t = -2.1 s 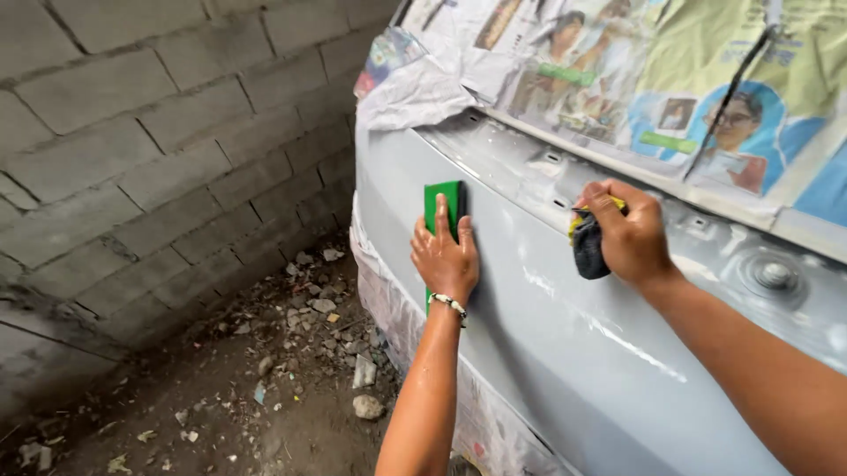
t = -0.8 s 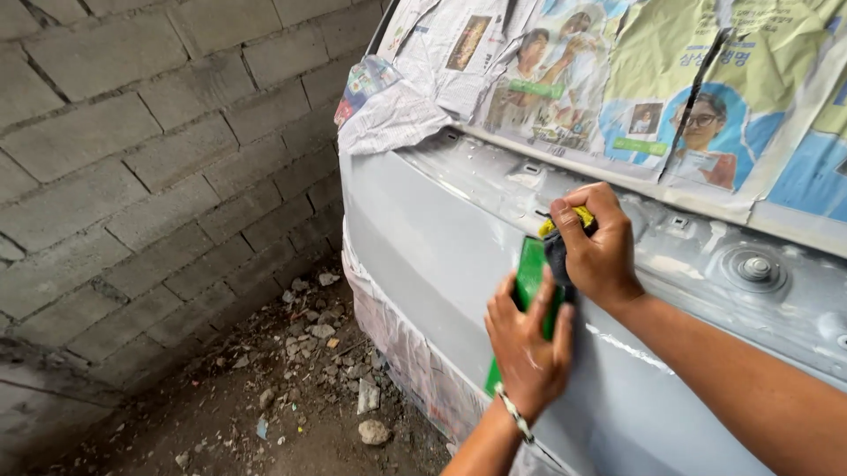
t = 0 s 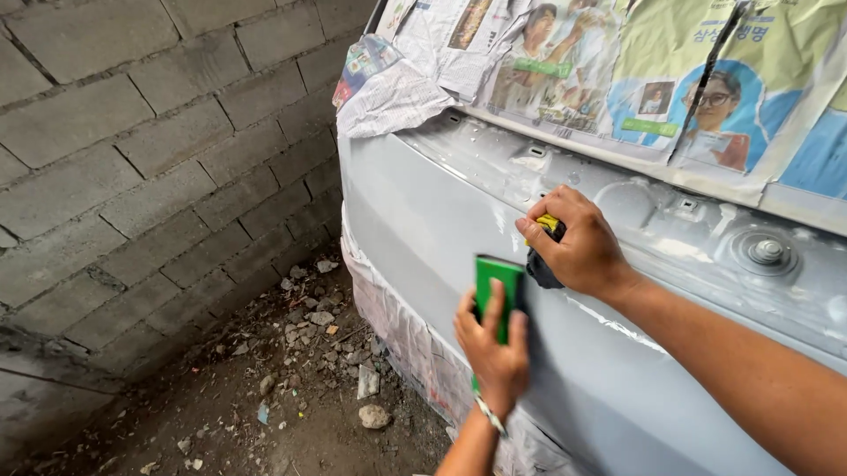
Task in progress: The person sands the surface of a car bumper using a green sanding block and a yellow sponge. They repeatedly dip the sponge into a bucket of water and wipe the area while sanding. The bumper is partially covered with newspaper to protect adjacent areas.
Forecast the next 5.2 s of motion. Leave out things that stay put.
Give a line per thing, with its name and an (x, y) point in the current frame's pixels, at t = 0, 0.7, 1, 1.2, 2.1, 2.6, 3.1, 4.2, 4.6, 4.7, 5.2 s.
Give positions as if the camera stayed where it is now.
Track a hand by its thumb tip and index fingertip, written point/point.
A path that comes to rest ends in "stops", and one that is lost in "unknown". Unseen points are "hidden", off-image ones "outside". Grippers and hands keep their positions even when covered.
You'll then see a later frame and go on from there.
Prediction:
green sanding block: (495, 317) (531, 353) (499, 322) (549, 365) (782, 456) (656, 387) (722, 429) outside outside outside outside
yellow and black sponge cloth: (544, 249) (544, 241) (544, 241) (550, 239) outside outside outside outside outside outside outside
left hand: (504, 303)/(481, 273) (545, 342)/(516, 307) (538, 328)/(505, 295) (572, 364)/(544, 325) outside (710, 411)/(724, 356) (771, 475)/(821, 423) outside outside outside outside
right hand: (521, 221)/(533, 223) (522, 223)/(534, 221) (525, 219)/(537, 218) (532, 214)/(544, 216) outside outside outside/(819, 461) outside outside outside outside

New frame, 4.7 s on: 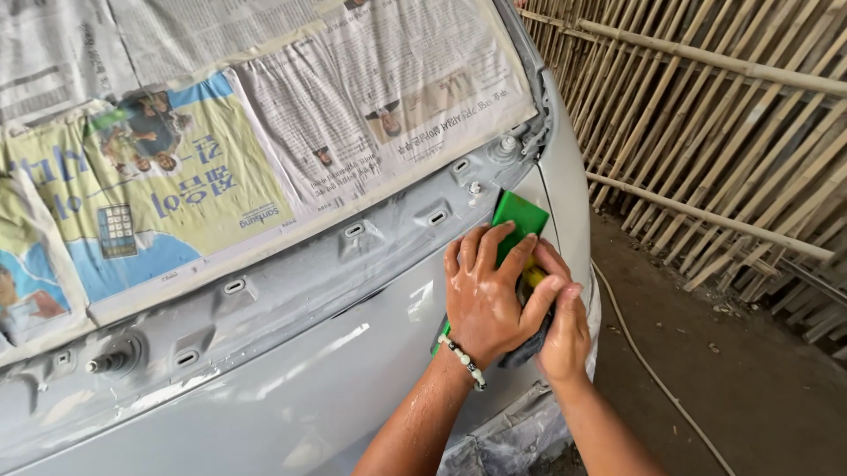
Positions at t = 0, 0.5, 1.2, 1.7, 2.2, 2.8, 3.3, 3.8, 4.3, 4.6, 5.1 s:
green sanding block: (495, 275) (490, 284) (376, 384) (258, 450) outside (341, 396) (574, 252) (585, 262) (577, 245) (561, 259) (547, 244)
yellow and black sponge cloth: (533, 297) (509, 297) (378, 383) (258, 455) outside (341, 399) (577, 255) (599, 259) (571, 294) (518, 308) (514, 306)
left hand: (556, 277)/(530, 231) (490, 291)/(485, 276) (384, 404)/(360, 364) (258, 448)/(209, 433) outside (340, 403)/(316, 370) (585, 255)/(566, 221) (580, 258)/(574, 228) (540, 282)/(551, 251) (494, 287)/(503, 258) (495, 284)/(495, 263)
right hand: (573, 286)/(540, 251) (553, 251)/(522, 227) (390, 377)/(374, 341) (266, 449)/(249, 419) outside (350, 404)/(339, 366) (585, 255)/(575, 224) (626, 255)/(604, 221) (576, 273)/(580, 225) (538, 286)/(565, 227) (531, 267)/(539, 219)

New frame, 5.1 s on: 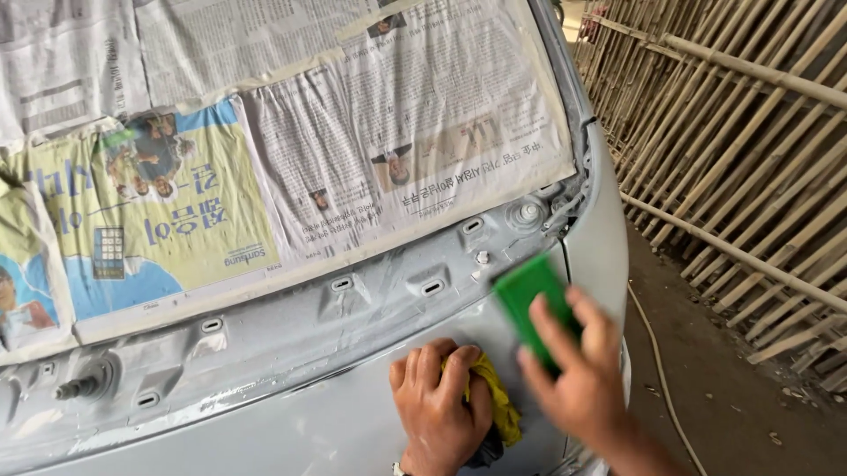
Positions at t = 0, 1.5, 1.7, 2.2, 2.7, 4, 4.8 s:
green sanding block: (545, 331) (533, 360) (575, 321) (526, 348) (560, 345) (653, 183) (646, 159)
yellow and black sponge cloth: (488, 403) (453, 402) (450, 383) (441, 377) (446, 378) (639, 253) (642, 242)
left hand: (474, 370)/(474, 348) (466, 460)/(470, 387) (454, 413)/(458, 388) (476, 405)/(458, 372) (473, 393)/(474, 358) (669, 260)/(668, 235) (661, 259)/(667, 235)
right hand: (524, 351)/(538, 300) (522, 362)/(533, 314) (532, 336)/(550, 289) (513, 352)/(528, 304) (530, 354)/(546, 311) (631, 175)/(643, 132) (623, 154)/(625, 115)

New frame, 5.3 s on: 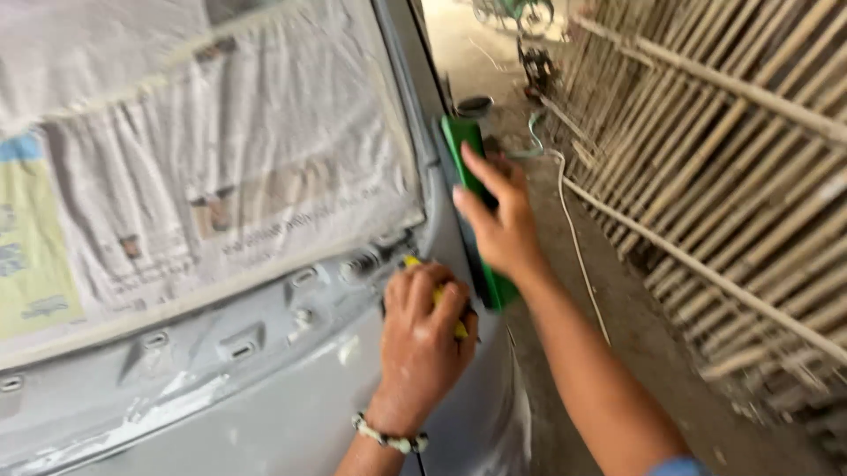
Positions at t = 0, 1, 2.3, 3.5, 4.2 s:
green sanding block: (478, 212) (497, 237) (496, 322) (490, 351) (512, 374)
yellow and black sponge cloth: (438, 301) (438, 303) (451, 295) (411, 475) outside
left hand: (463, 312)/(462, 289) (465, 313)/(464, 291) (476, 313)/(476, 287) outside/(419, 461) (436, 469)/(425, 452)
right hand: (460, 194)/(467, 149) (477, 216)/(481, 170) (486, 298)/(493, 252) (457, 344)/(468, 304) (505, 348)/(521, 317)

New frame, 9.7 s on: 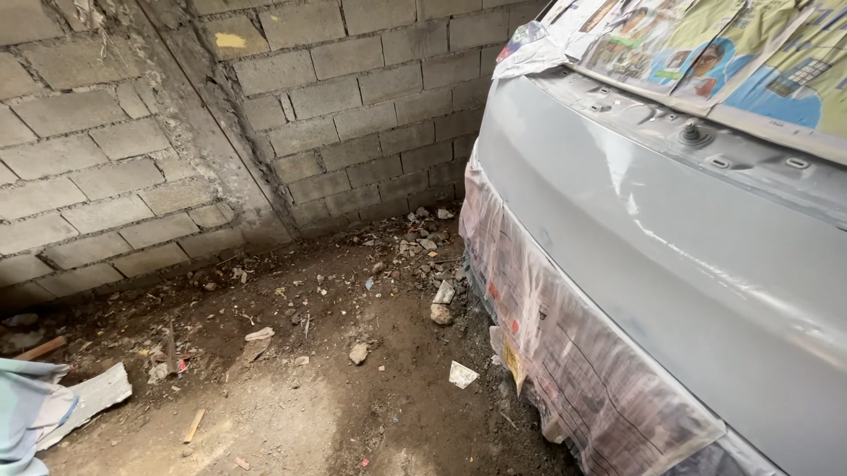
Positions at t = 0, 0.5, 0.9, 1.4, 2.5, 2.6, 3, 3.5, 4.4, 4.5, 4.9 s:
green sanding block: hidden (545, 402) (741, 297) (722, 257) (671, 205) (675, 204) (683, 208) (651, 202) (618, 162) stops
yellow and black sponge cloth: hidden hidden hidden hidden (645, 197) (649, 196) (644, 193) (592, 148) (567, 149) (570, 159) (571, 158)

